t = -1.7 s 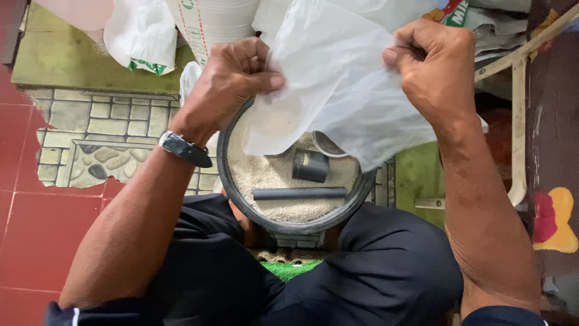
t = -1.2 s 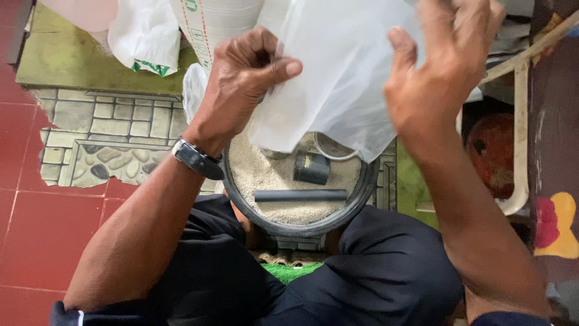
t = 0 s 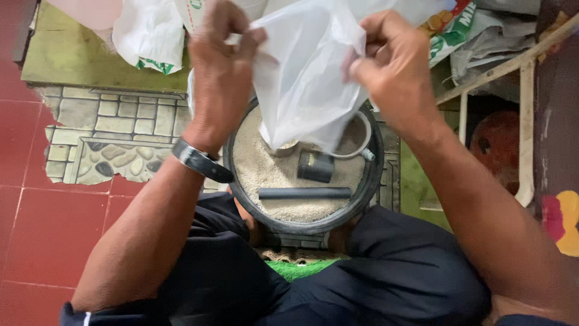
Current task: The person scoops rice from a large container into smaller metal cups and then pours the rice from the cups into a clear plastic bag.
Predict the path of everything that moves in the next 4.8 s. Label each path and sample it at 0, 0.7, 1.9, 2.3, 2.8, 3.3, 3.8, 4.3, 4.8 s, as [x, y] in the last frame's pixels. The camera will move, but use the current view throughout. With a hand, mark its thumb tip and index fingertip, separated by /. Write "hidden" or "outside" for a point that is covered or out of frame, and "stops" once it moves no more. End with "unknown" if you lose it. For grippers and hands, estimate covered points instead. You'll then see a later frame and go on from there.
clear plastic bag: [306, 77] [315, 51] [300, 64] [310, 83] [305, 74] [321, 69] [294, 109] [277, 93] [281, 93]
large metal measuring cup: [280, 141] [280, 141] [280, 141] [280, 135] [283, 121] [331, 136] [345, 150] [321, 110] [324, 107]
left hand: [266, 33]/[245, 38] [250, 77]/[260, 60] [260, 94]/[269, 109] [255, 120]/[266, 124] [258, 108]/[274, 110] [279, 119]/[300, 131] [305, 152]/[320, 177] [298, 124]/[306, 122] [309, 130]/[313, 126]
right hand: [355, 64]/[347, 45] [358, 66]/[345, 60] [302, 119]/[294, 119] [306, 141]/[302, 146] [309, 127]/[304, 120] [365, 109]/[363, 112] [361, 102]/[354, 107] [317, 67]/[331, 75] [322, 59]/[335, 79]

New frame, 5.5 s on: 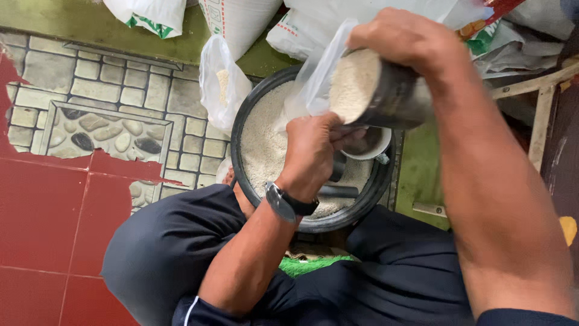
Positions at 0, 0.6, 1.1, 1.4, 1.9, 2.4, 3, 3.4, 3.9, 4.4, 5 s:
clear plastic bag: [312, 86] [311, 87] [315, 86] [322, 87] [317, 96] [328, 96] [329, 94] [319, 93] [321, 94] [321, 94] [325, 96]
large metal measuring cup: [375, 91] [364, 101] [359, 102] [379, 90] [368, 86] [387, 80] [391, 71] [385, 66] [389, 62] [398, 53] [410, 51]
left hand: [346, 119]/[348, 111] [333, 121]/[320, 118] [332, 122]/[324, 119] [328, 108]/[334, 108] [309, 114]/[295, 105] [319, 57]/[311, 71] [308, 55]/[311, 56] [310, 67]/[312, 43] [295, 72]/[313, 43] [297, 75]/[316, 44] [300, 78]/[318, 47]
right hand: [348, 44]/[372, 54] [345, 55]/[361, 68] [349, 105]/[377, 88] [388, 80]/[397, 92] [367, 71]/[397, 87] [391, 63]/[416, 70] [389, 53]/[434, 38] [375, 52]/[422, 35] [382, 44]/[440, 60] [384, 35]/[427, 2] [393, 32]/[444, 10]

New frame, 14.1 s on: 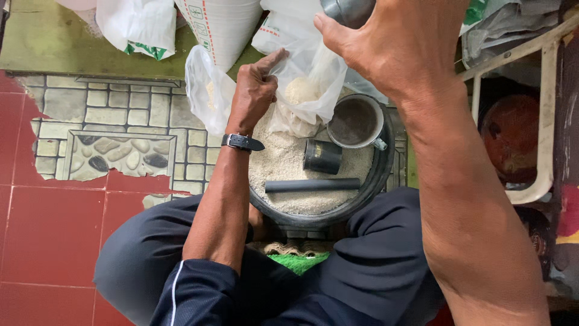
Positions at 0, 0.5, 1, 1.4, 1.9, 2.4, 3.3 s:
clear plastic bag: [306, 91] [306, 91] [303, 95] [308, 83] [305, 77] [300, 83] [301, 82]
large metal measuring cup: hidden hidden [347, 39] [285, 145] [271, 144] stops
bunch of spare white plastic bags: [357, 80] [357, 80] [357, 80] [357, 80] [357, 80] [378, 12] hidden
left hand: [271, 83]/[288, 51] [271, 83]/[288, 51] [264, 81]/[284, 53] [266, 75]/[290, 56] [261, 82]/[280, 63] [257, 82]/[274, 65] [256, 80]/[277, 65]

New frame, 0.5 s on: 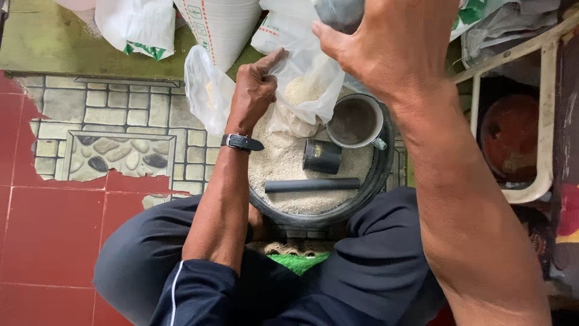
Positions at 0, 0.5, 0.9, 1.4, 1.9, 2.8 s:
clear plastic bag: [306, 91] [302, 95] [308, 82] [305, 77] [299, 83] [300, 82]
large metal measuring cup: hidden [347, 38] [285, 144] [271, 144] stops
bunch of spare white plastic bags: [355, 80] [355, 80] [355, 80] [355, 80] [377, 11] hidden
left hand: [270, 83]/[287, 50] [264, 80]/[284, 53] [266, 74]/[290, 55] [261, 81]/[280, 63] [256, 82]/[273, 65] [255, 80]/[277, 64]

